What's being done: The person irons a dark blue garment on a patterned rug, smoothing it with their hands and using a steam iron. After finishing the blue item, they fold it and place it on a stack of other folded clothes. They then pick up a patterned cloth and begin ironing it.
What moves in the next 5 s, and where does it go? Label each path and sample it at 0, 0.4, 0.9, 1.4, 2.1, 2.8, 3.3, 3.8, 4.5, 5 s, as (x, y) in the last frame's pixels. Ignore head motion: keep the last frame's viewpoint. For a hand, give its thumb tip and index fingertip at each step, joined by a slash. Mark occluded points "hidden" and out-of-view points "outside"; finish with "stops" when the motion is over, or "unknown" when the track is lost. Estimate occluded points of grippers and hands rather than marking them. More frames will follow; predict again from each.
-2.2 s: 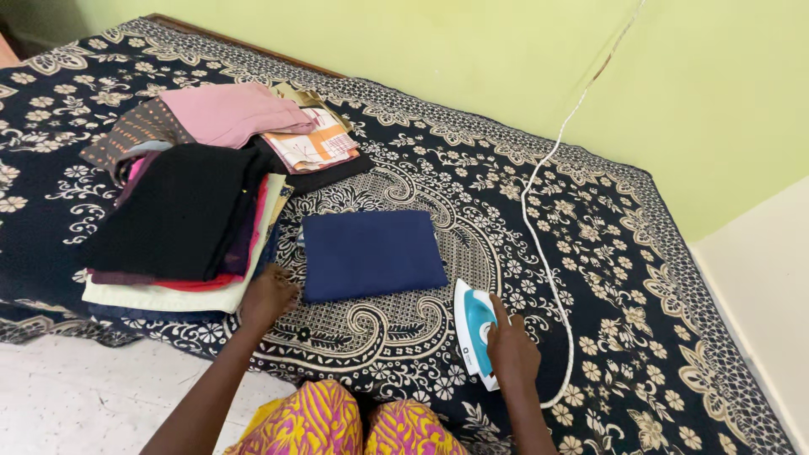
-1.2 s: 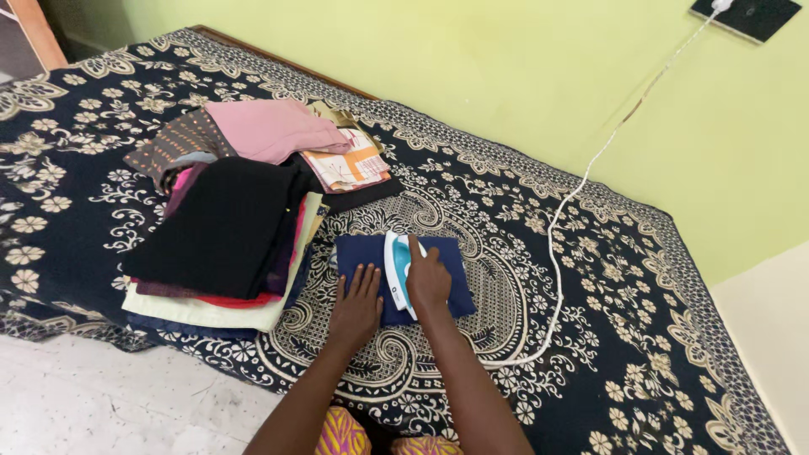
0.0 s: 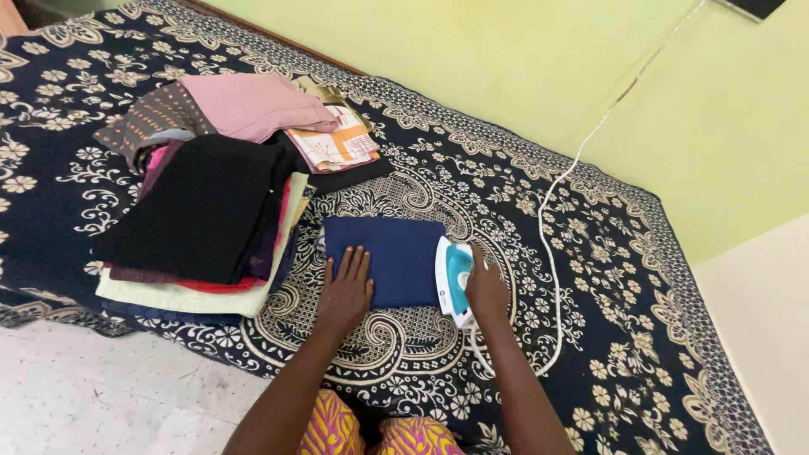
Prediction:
white and teal iron: (455, 278) (469, 288) (433, 267) (400, 242) (408, 275) (461, 294) (470, 275) (388, 267) (449, 253) (406, 254)
left hand: (370, 281)/(365, 253) (369, 282)/(363, 253) (368, 284)/(363, 254) (368, 283)/(365, 253) (367, 284)/(364, 255) (369, 282)/(365, 254) (371, 297)/(356, 258) (359, 294)/(351, 259) (370, 296)/(356, 255) (371, 301)/(353, 255)
right hand: (475, 272)/(476, 247) (486, 285)/(490, 257) (451, 264)/(452, 234) (416, 234)/(414, 206) (423, 270)/(422, 240) (478, 291)/(482, 263) (484, 264)/(494, 238) (405, 268)/(402, 235) (469, 257)/(471, 227) (423, 248)/(421, 220)

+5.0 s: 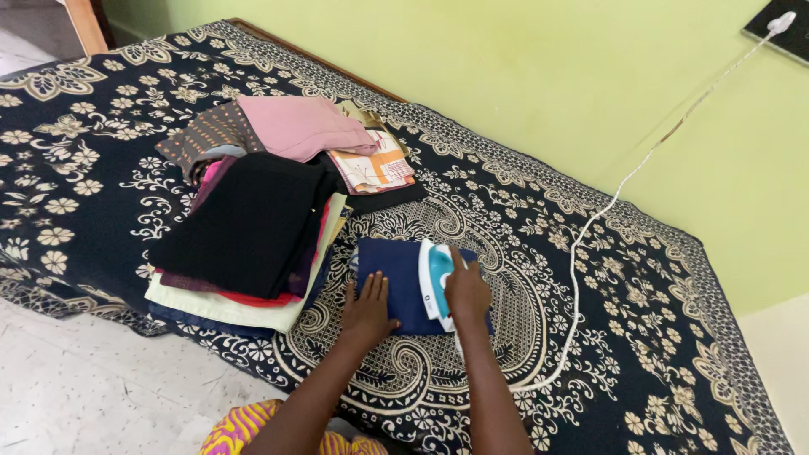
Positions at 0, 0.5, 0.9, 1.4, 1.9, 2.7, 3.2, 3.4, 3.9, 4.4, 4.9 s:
white and teal iron: (437, 281) (493, 305) (414, 286) (472, 284) (483, 326) (420, 292) (401, 282) (389, 293) (401, 368) (409, 307) (448, 289)
left hand: (398, 325)/(385, 277) (398, 323)/(386, 277) (397, 324)/(386, 278) (397, 326)/(387, 277) (396, 324)/(387, 276) (381, 301)/(384, 268) (373, 282)/(372, 245) (361, 267)/(363, 228) (367, 267)/(372, 241) (386, 330)/(381, 280) (388, 330)/(381, 280)
right hand: (455, 276)/(454, 248) (512, 301)/(515, 273) (431, 284)/(427, 252) (492, 281)/(495, 254) (502, 327)/(504, 291) (438, 289)/(434, 255) (417, 275)/(415, 245) (407, 292)/(401, 259) (418, 361)/(405, 320) (427, 309)/(424, 275) (466, 285)/(466, 252)

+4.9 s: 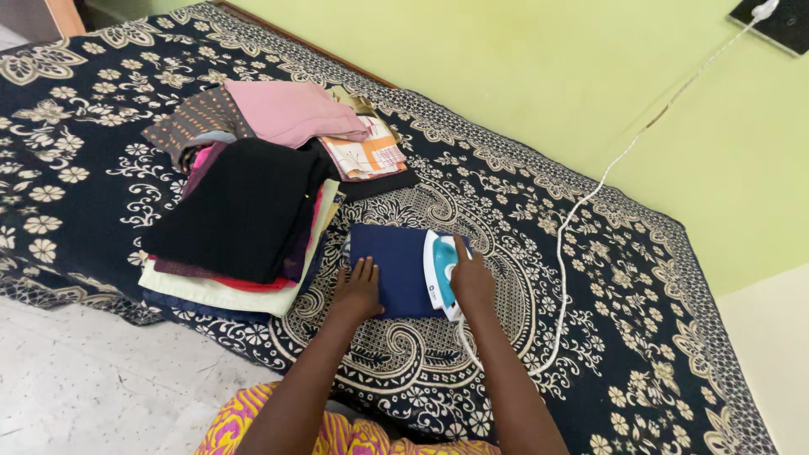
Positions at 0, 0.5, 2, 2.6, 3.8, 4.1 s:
white and teal iron: (441, 272) (463, 273) (524, 324) stops
folded dark blue garment: (404, 270) (404, 270) (419, 268) (420, 266) (242, 203) (234, 195)
left hand: (382, 313)/(375, 265) (385, 296)/(374, 265) (384, 262)/(368, 256) (383, 252)/(378, 238) (222, 223)/(225, 219) (170, 210)/(106, 221)
right hand: (458, 267)/(458, 235) (482, 264)/(482, 238) (460, 277)/(471, 283) (466, 277)/(471, 271) (337, 192)/(357, 176) (332, 200)/(346, 180)

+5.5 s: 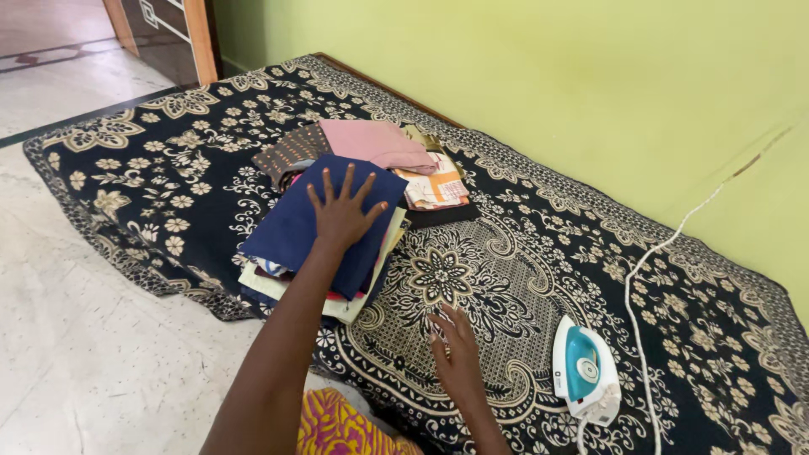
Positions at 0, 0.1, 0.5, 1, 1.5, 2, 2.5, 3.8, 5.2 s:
folded dark blue garment: (325, 225) (325, 225) (325, 225) (325, 225) (310, 186) (310, 204) (316, 219) (367, 167) (340, 218)
left hand: (382, 206)/(370, 177) (380, 211)/(365, 185) (408, 229)/(380, 186) (380, 224)/(394, 191) (275, 133)/(299, 101) (331, 183)/(351, 158) (338, 177)/(330, 155) (317, 137)/(322, 119) (387, 203)/(370, 171)
right hand: (432, 336)/(429, 320) (431, 336)/(430, 318) (419, 352)/(416, 334) (428, 350)/(423, 332) (434, 353)/(426, 337) (430, 360)/(422, 343) (428, 361)/(422, 342) (423, 229)/(395, 219) (402, 357)/(400, 338)

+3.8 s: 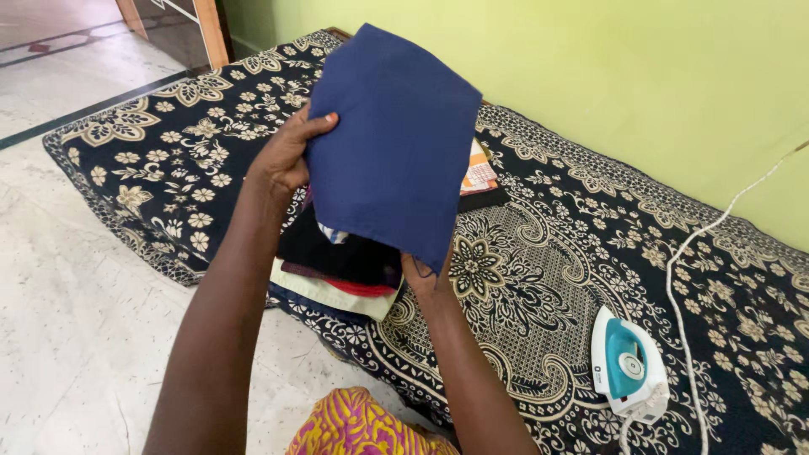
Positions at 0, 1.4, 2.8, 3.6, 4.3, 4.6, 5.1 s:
folded dark blue garment: (389, 149) (348, 204) stops
orange, white and pink patterned cloth: (478, 172) (478, 172) (539, 223) (537, 248) outside outside outside
folded black cloth bundle with red edge: (483, 200) (483, 200) (510, 231) (533, 286) outside outside outside
left hand: (335, 119)/(339, 98) (411, 187)/(391, 152) (553, 261)/(550, 248) (506, 248)/(486, 238) outside/(799, 262) (782, 353)/(740, 317) (536, 324)/(534, 317)
right hand: (452, 215)/(421, 204) (436, 354)/(433, 333) (472, 399)/(455, 374) (482, 389)/(468, 361) (466, 390)/(453, 372) (488, 386)/(478, 372) (756, 424)/(803, 415)

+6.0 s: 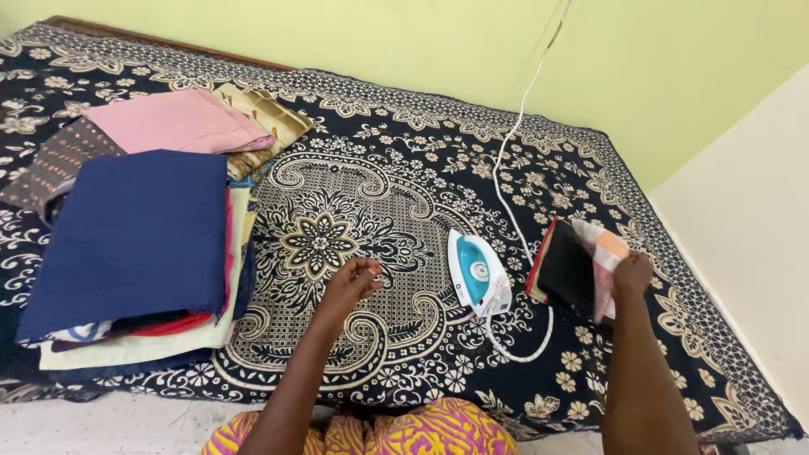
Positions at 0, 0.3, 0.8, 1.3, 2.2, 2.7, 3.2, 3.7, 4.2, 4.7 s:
white and teal iron: (478, 272) (478, 272) (478, 272) (478, 272) (478, 272) (478, 272) (478, 272) (469, 269) (494, 268) (513, 259)
orange, white and pink patterned cloth: (604, 262) (461, 213) (325, 276) (364, 277) (384, 262) (364, 260) (343, 190) (339, 232) (347, 240) (401, 274)
left hand: (375, 266)/(378, 267) (342, 247)/(369, 256) (321, 299)/(321, 279) (330, 263)/(297, 242) (381, 266)/(368, 242) (313, 247)/(301, 224) (274, 230)/(249, 215) (338, 265)/(338, 256) (409, 264)/(411, 248) (467, 316)/(457, 314)
right hand: (629, 251)/(623, 246) (490, 200)/(481, 194) (393, 260)/(395, 255) (387, 253)/(384, 247) (426, 233)/(397, 233) (431, 244)/(425, 240) (448, 178)/(442, 177) (477, 255)/(489, 244) (507, 256)/(520, 246) (524, 250)/(538, 237)

